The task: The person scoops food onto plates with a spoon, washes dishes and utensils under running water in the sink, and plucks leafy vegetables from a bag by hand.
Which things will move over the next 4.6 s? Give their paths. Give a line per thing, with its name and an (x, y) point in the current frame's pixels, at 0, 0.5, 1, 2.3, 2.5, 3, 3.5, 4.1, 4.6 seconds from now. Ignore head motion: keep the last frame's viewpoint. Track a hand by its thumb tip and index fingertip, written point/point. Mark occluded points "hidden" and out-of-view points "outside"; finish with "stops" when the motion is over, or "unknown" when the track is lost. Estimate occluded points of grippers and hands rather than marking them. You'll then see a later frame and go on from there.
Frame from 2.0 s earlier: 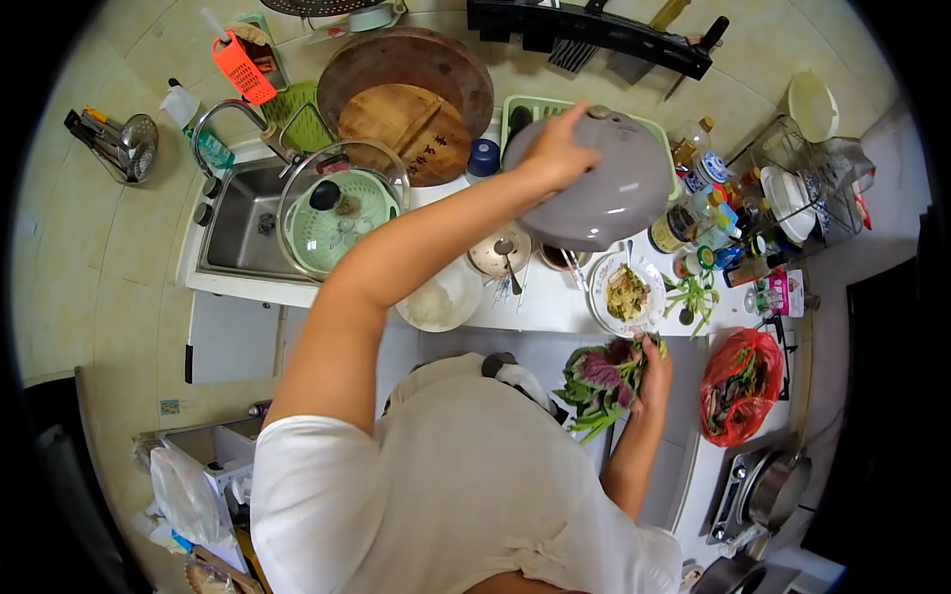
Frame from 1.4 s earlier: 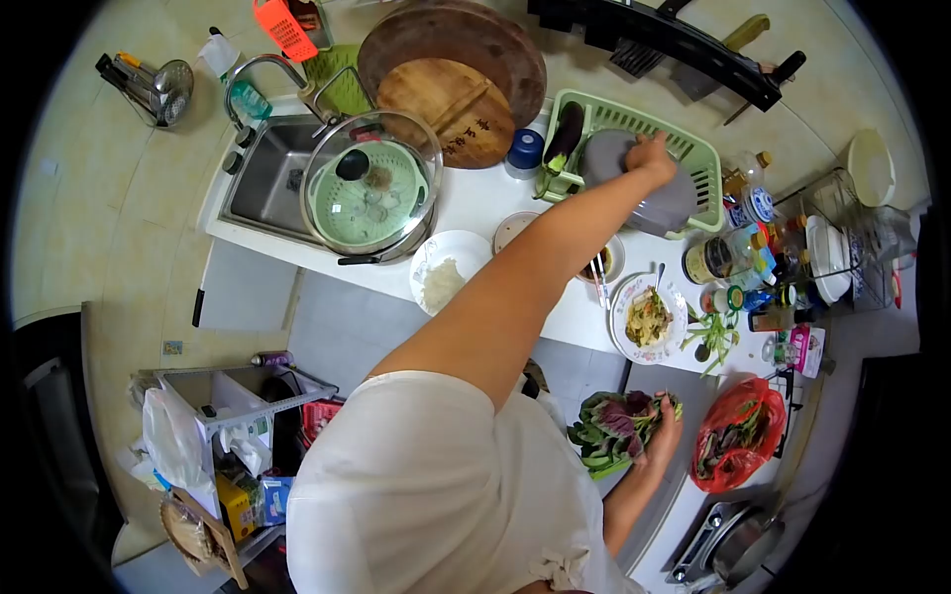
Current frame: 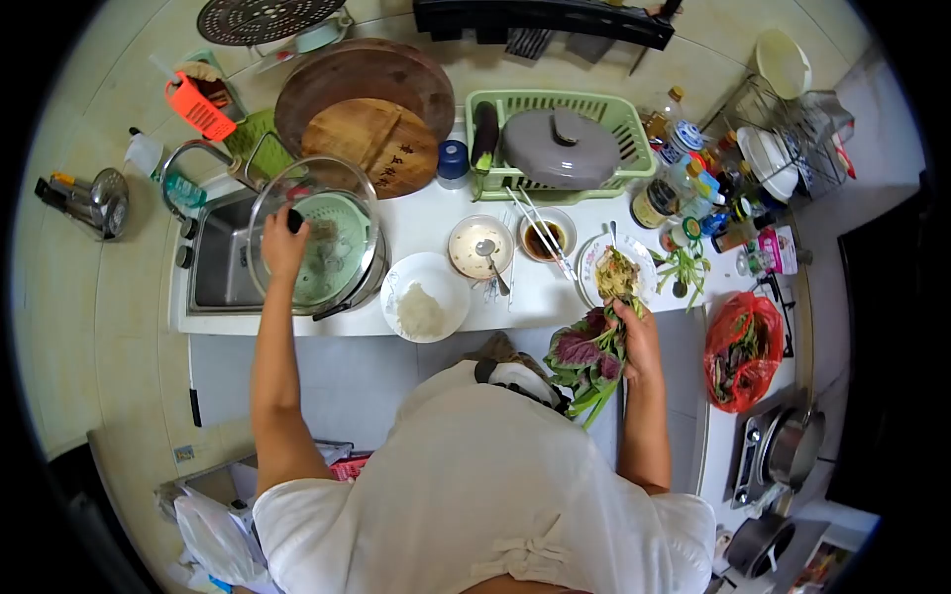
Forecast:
glass lid with black knob: (312, 229) (428, 190) (579, 134) (575, 126) stops
round green colander: (319, 248) (319, 248) (319, 248) (319, 248) (319, 249) (311, 245) (225, 281) (238, 354) (237, 381)
steel pot with black handles: (354, 290) (354, 290) (354, 290) (354, 290) (354, 290) (354, 290) (354, 290) (354, 290) (312, 258)
bunch of green and purple leafy vegetables: (590, 358) (599, 371) (628, 388) (597, 346) (574, 342) (538, 368) (500, 385) (413, 381) (343, 364)
left hand: (307, 222)/(288, 205) (419, 160)/(403, 126) (600, 117)/(582, 101) (305, 213)/(285, 214) (288, 284)/(271, 288) (265, 271)/(266, 281) (203, 326)/(213, 331) (239, 396)/(248, 397) (245, 422)/(254, 421)
right hand: (617, 301)/(611, 304) (632, 317)/(625, 318) (663, 349)/(656, 350) (621, 289)/(616, 291) (592, 282)/(588, 284) (563, 305)/(557, 310) (518, 321)/(515, 327) (401, 320)/(399, 315) (334, 293)/(322, 316)

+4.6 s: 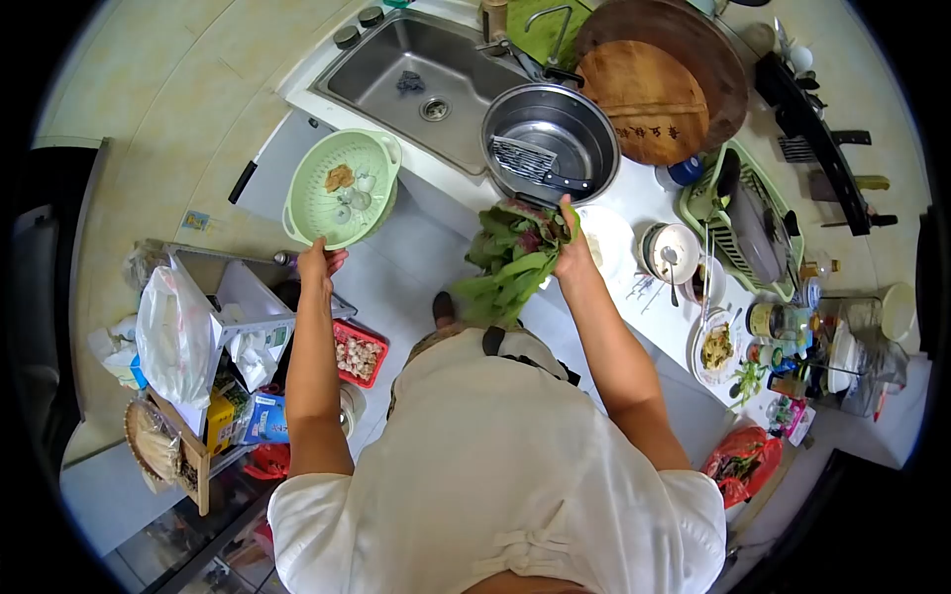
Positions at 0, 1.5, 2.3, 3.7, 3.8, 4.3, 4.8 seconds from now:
round green colander: (343, 189) (302, 85) stops
steel pot with black handles: (550, 144) (431, 77) (417, 75) (455, 99) (458, 100) (451, 100) (432, 89)
black-handled cleaver: (535, 165) (535, 165) (459, 103) (579, 166) (572, 159) (573, 167) (573, 167)
bunch of green and purple leafy vegetables: (514, 258) (460, 164) (447, 158) (446, 212) (449, 210) (451, 184) (430, 172)
left hand: (322, 236)/(332, 240) (283, 112)/(291, 122) (426, 74)/(424, 73) (540, 150)/(560, 150) (541, 144)/(566, 136) (404, 62)/(403, 85) (389, 60)/(393, 71)
right hand: (567, 194)/(526, 201) (447, 88)/(442, 96) (434, 82)/(435, 89) (471, 121)/(474, 126) (474, 123)/(476, 129) (453, 101)/(465, 109) (423, 89)/(445, 92)

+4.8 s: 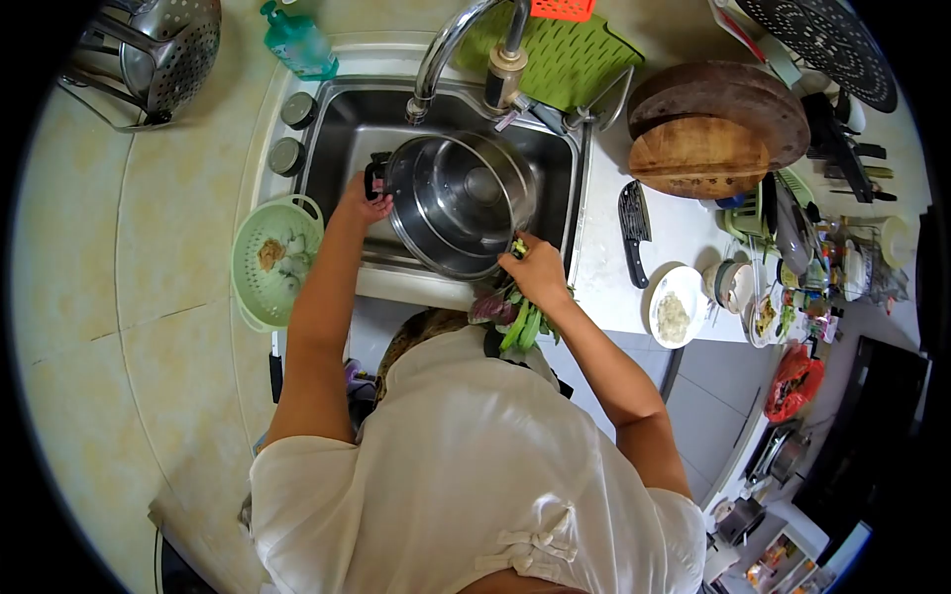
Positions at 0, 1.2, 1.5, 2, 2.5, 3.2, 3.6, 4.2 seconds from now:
steel pot with black handles: (459, 202) (441, 158) (440, 169) (439, 194) (440, 189) stops
bunch of green and purple leafy vegetables: (516, 310) (563, 243) (547, 255) (522, 247) (444, 196) stops
left hand: (369, 171)/(381, 183) (352, 172)/(354, 181) (343, 183)/(360, 187) (364, 170)/(370, 175) (371, 181)/(373, 186) (433, 204)/(431, 198) (558, 254)/(559, 251) (651, 332)/(646, 332)
right hand: (503, 258)/(518, 238) (497, 249)/(502, 198) (487, 238)/(498, 203) (498, 193)/(510, 197) (467, 154)/(495, 155) (580, 282)/(574, 275) (629, 359)/(624, 351) (671, 413)/(668, 404)

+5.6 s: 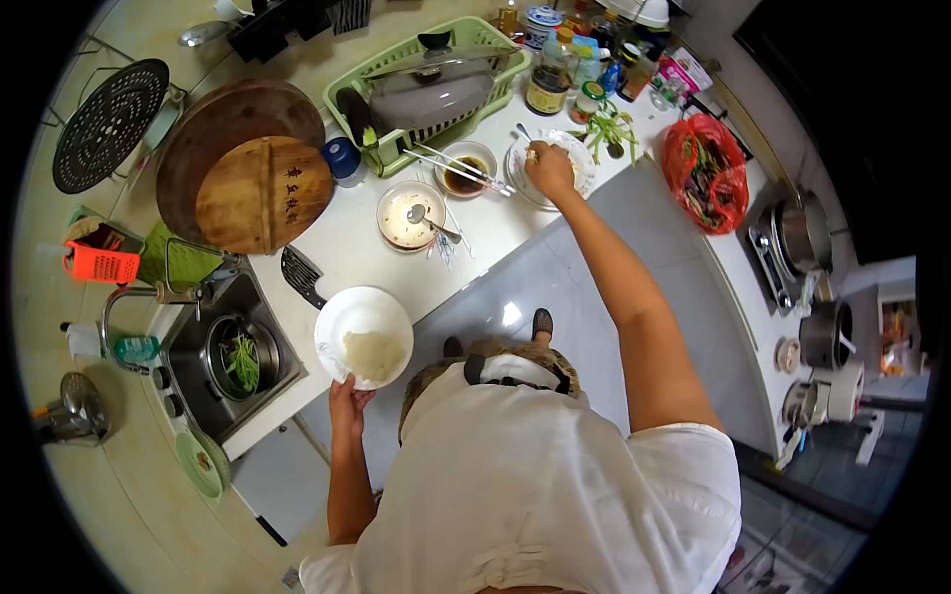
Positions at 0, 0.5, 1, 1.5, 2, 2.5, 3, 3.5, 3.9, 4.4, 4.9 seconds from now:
large white bowl: (364, 337) (436, 324) (523, 211) (537, 152) (532, 149) (534, 143) (541, 133) (538, 137) (541, 140) (540, 144) (544, 151)
metal spoon: (523, 135) (547, 137) (573, 141) (578, 148) (555, 165) (546, 165) (552, 160) (567, 147) (581, 159) (558, 139) (540, 150)
clump of white rice: (373, 355) (456, 342) (535, 229) (543, 165) (538, 158) (542, 153) (549, 140) (551, 146) (560, 148) (594, 136) (594, 136)
left hand: (350, 375)/(351, 365) (433, 383)/(429, 375) (501, 253)/(498, 249) (515, 168)/(512, 170) (510, 161)/(500, 162) (516, 153)/(505, 157) (528, 140)/(516, 143) (524, 139)/(510, 139) (528, 140)/(515, 140) (521, 141)/(508, 140) (526, 149)/(516, 148)
right hand: (530, 160)/(536, 145) (514, 133)/(518, 127) (581, 142)/(578, 140) (613, 173)/(602, 165) (594, 189)/(582, 175) (582, 189)/(569, 173) (580, 183)/(570, 166) (592, 178)/(585, 164) (595, 183)/(590, 169) (587, 178)/(581, 159) (565, 181)/(558, 170)

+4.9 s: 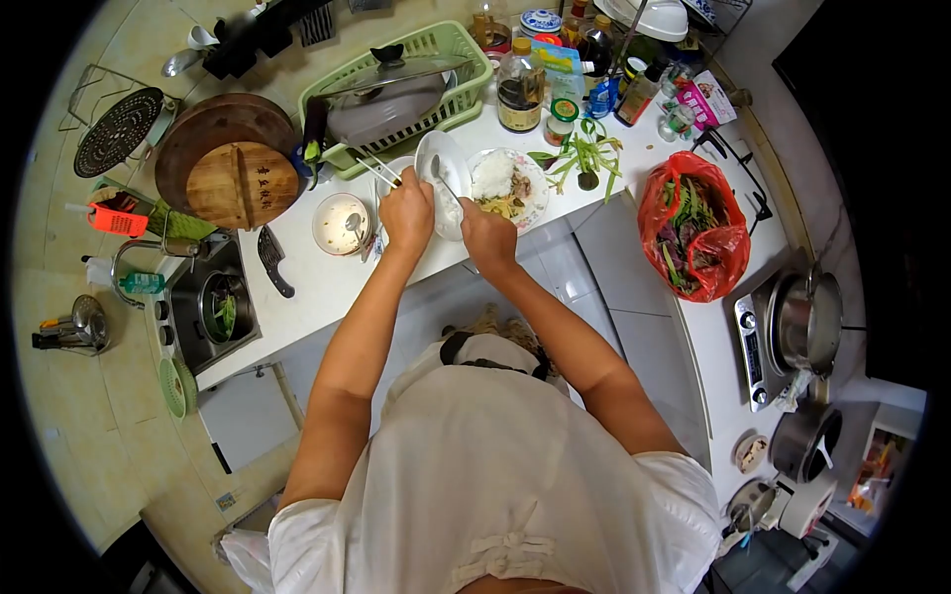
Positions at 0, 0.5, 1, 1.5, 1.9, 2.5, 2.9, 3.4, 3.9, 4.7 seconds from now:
metal spoon: (446, 181) (439, 196) (463, 185) (445, 196) (453, 194) (448, 185) (472, 182) (472, 187) (450, 184) (436, 199)
left hand: (421, 182)/(415, 179) (413, 178)/(404, 172) (414, 185)/(405, 177) (408, 181)/(397, 173) (406, 181)/(395, 174) (410, 178)/(402, 171) (410, 183)/(401, 176) (406, 187)/(397, 179) (400, 188)/(396, 182) (394, 189)/(388, 183)
right hand: (469, 217)/(466, 204) (466, 230)/(460, 213) (474, 221)/(472, 211) (468, 235)/(467, 222) (478, 231)/(474, 215) (471, 228)/(465, 210) (490, 220)/(490, 205) (495, 223)/(490, 209) (468, 223)/(464, 207) (468, 241)/(459, 220)

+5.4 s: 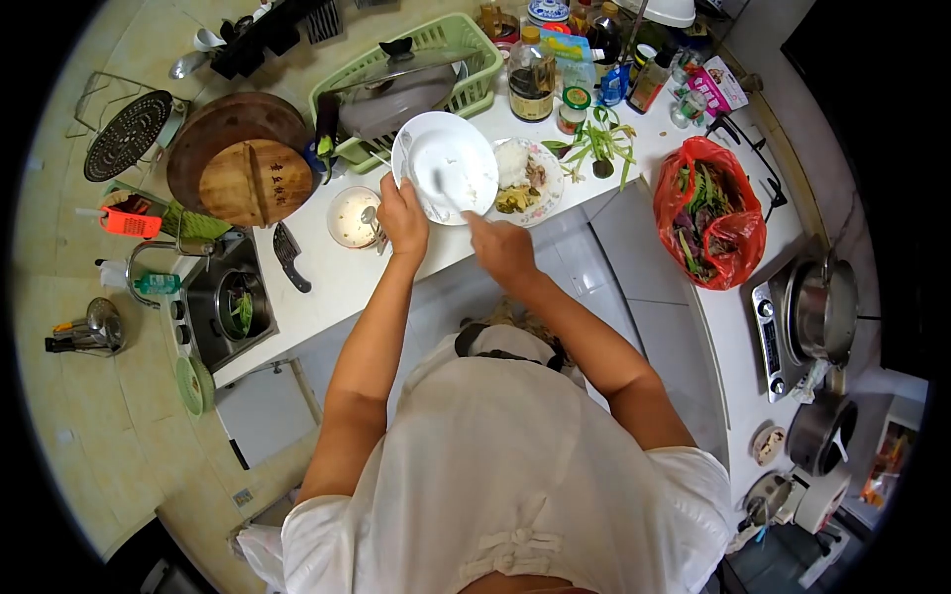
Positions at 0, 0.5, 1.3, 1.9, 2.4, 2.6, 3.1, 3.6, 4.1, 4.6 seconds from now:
metal spoon: (447, 192) (439, 212) (449, 215) (451, 211) (481, 196) (463, 200) (469, 204) (494, 178) (479, 186) (503, 187)
left hand: (405, 181)/(399, 174) (405, 176)/(397, 170) (400, 169)/(392, 167) (407, 169)/(396, 165) (415, 173)/(403, 168) (414, 169)/(401, 164) (412, 164)/(398, 159) (421, 164)/(410, 156) (429, 162)/(417, 153) (436, 169)/(425, 159)
right hand: (477, 231)/(469, 213) (488, 248)/(476, 230) (497, 252)/(481, 231) (500, 253)/(484, 231) (523, 232)/(506, 211) (512, 240)/(494, 219) (518, 240)/(502, 218) (524, 217)/(512, 195) (513, 221)/(504, 202) (519, 216)/(512, 198)

